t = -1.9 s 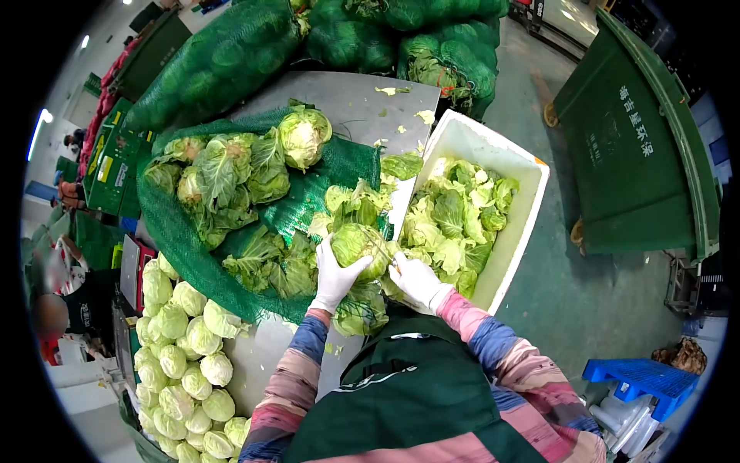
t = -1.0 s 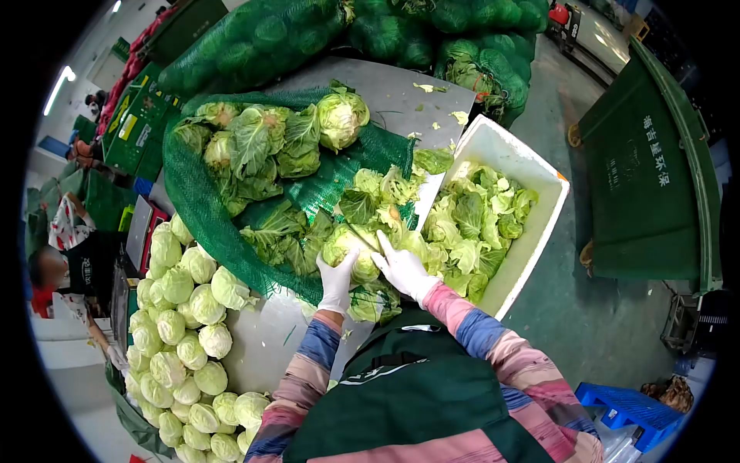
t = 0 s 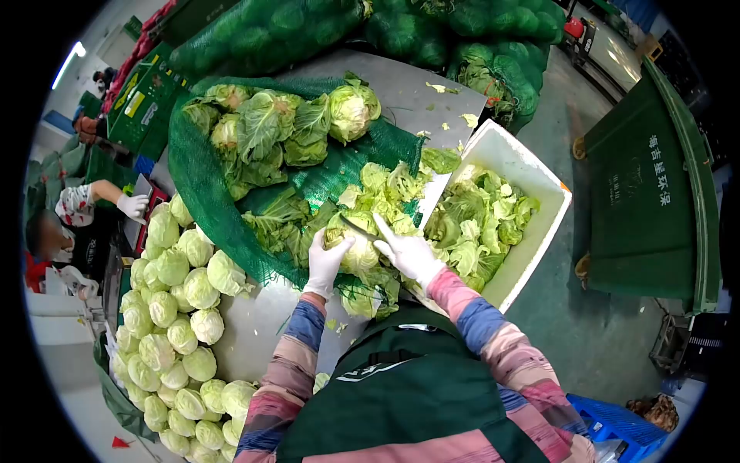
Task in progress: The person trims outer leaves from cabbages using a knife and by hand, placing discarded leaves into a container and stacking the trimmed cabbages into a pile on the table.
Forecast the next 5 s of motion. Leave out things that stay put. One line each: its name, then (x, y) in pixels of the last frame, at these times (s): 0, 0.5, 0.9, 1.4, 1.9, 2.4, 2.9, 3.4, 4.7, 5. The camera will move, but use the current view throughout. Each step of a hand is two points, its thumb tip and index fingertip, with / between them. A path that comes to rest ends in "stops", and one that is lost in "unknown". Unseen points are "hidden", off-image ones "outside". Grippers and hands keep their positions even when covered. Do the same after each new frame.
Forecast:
pale green cabbage: (353, 243) (352, 238) (348, 243) (360, 233) (345, 237) (360, 235) (361, 227) (364, 228) (368, 237) (358, 249)
knife with wooden handle: (364, 233) (365, 217) (415, 206) (361, 194) (372, 206) (406, 218) (361, 228) (386, 210) (378, 221) (409, 212)
left hand: (351, 238)/(334, 227) (347, 237)/(332, 227) (340, 257)/(325, 249) (363, 248)/(332, 221) (349, 242)/(319, 227) (367, 248)/(329, 221) (374, 243)/(343, 213) (379, 247)/(343, 215) (376, 260)/(347, 222) (365, 272)/(335, 233)
right hand: (376, 247)/(379, 212) (364, 219)/(364, 206) (406, 213)/(424, 184) (363, 213)/(380, 208) (363, 217)/(377, 210) (403, 223)/(412, 200) (372, 241)/(382, 212) (379, 205)/(388, 205) (374, 225)/(381, 207) (397, 207)/(404, 212)

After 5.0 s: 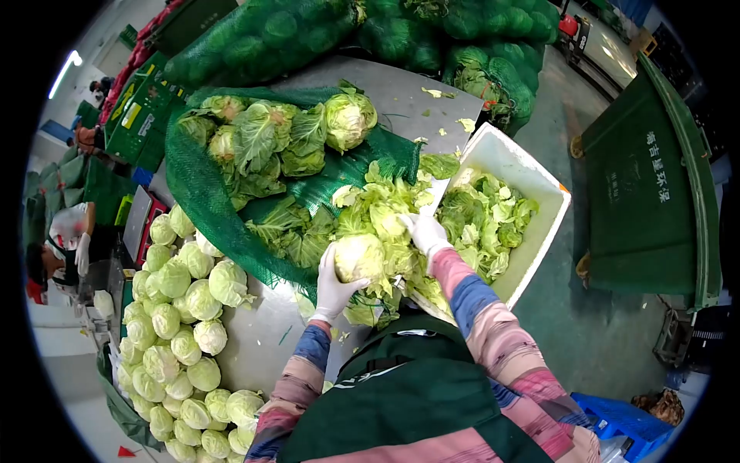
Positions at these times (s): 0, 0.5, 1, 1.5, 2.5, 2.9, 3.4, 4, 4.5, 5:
pale green cabbage: (358, 259) (348, 264) (341, 269) (300, 289) (207, 297) (268, 279) (260, 290) (279, 298) (176, 291) (134, 295)
knife with wooden handle: (408, 220) (357, 225) (349, 231) (443, 212) (321, 298) (324, 307) (410, 241) (359, 225) (405, 255) (386, 271)
left hand: (366, 282)/(334, 244) (355, 287)/(322, 255) (340, 270)/(312, 262) (257, 302)/(290, 276) (198, 313)/(210, 283) (244, 299)/(253, 272) (233, 300)/(258, 271) (247, 300)/(279, 273) (158, 305)/(168, 283) (155, 293)/(148, 297)
right hand: (396, 216)/(403, 220) (356, 242)/(365, 234) (353, 259)/(359, 243) (443, 233)/(450, 215) (288, 295)/(284, 278) (292, 285)/(297, 292) (426, 193)/(408, 196) (341, 226)/(349, 222) (396, 263)/(398, 251) (378, 279)/(381, 267)

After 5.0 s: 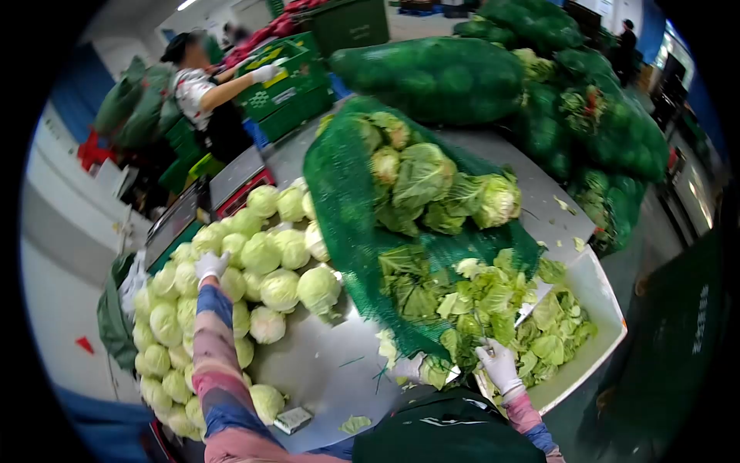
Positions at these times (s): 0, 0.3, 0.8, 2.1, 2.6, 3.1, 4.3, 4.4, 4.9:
leafy green cabbage: (423, 177) (423, 177) (439, 171) (489, 326) (483, 326) (488, 329) (473, 336) (475, 336) (454, 339)
knife with wooden handle: (486, 346) (478, 338) (530, 338) (544, 337) (505, 342) (501, 340) (500, 323) (500, 322) (480, 325)
left hand: (232, 255)/(221, 253) (393, 202)/(379, 171) (453, 190)/(430, 150) (495, 343)/(491, 305) (503, 335)/(480, 310) (499, 338)/(482, 316) (487, 327)/(464, 311) (488, 328)/(468, 312) (471, 347)/(444, 340)
right hand: (477, 350)/(481, 341) (474, 347)/(481, 340) (525, 339)/(524, 334) (538, 339)/(547, 328) (501, 361)/(507, 361) (499, 357)/(505, 349) (501, 336)/(512, 316) (504, 331)/(512, 318) (476, 331)/(488, 327)

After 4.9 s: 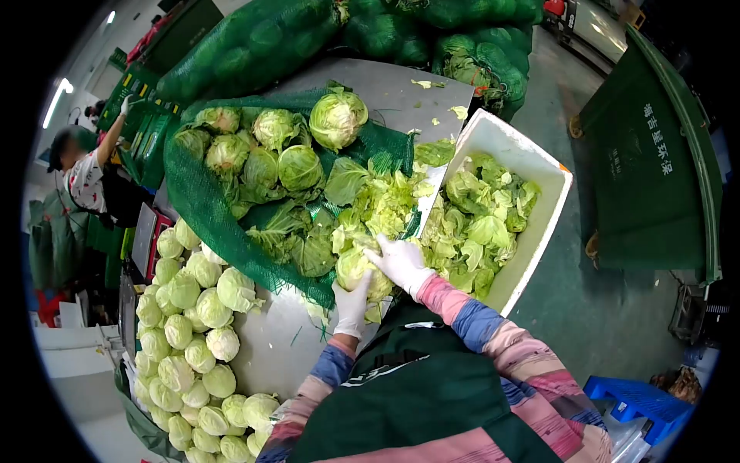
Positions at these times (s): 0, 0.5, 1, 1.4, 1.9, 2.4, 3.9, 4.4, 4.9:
leafy green cabbage: (363, 270) (381, 253) (382, 253) (378, 262) (372, 254) (373, 253) (356, 274) (363, 261) (361, 256)
knife with wooden handle: (369, 247) (384, 234) (389, 221) (417, 229) (418, 226) (385, 226) (385, 242) (384, 248) (374, 243)
left hand: (370, 272)/(351, 276) (382, 259)/(356, 242) (379, 258)/(359, 239) (365, 277)/(347, 257) (384, 263)/(337, 246) (389, 273)/(347, 242) (370, 292)/(330, 278) (382, 279)/(336, 255) (380, 273)/(339, 257)
right hand: (365, 254)/(381, 244) (395, 247)/(397, 216) (381, 227)/(395, 218) (408, 233)/(421, 231) (415, 232)/(425, 214) (378, 232)/(389, 224) (378, 250)/(386, 238) (375, 257)/(384, 220) (364, 254)/(366, 225)

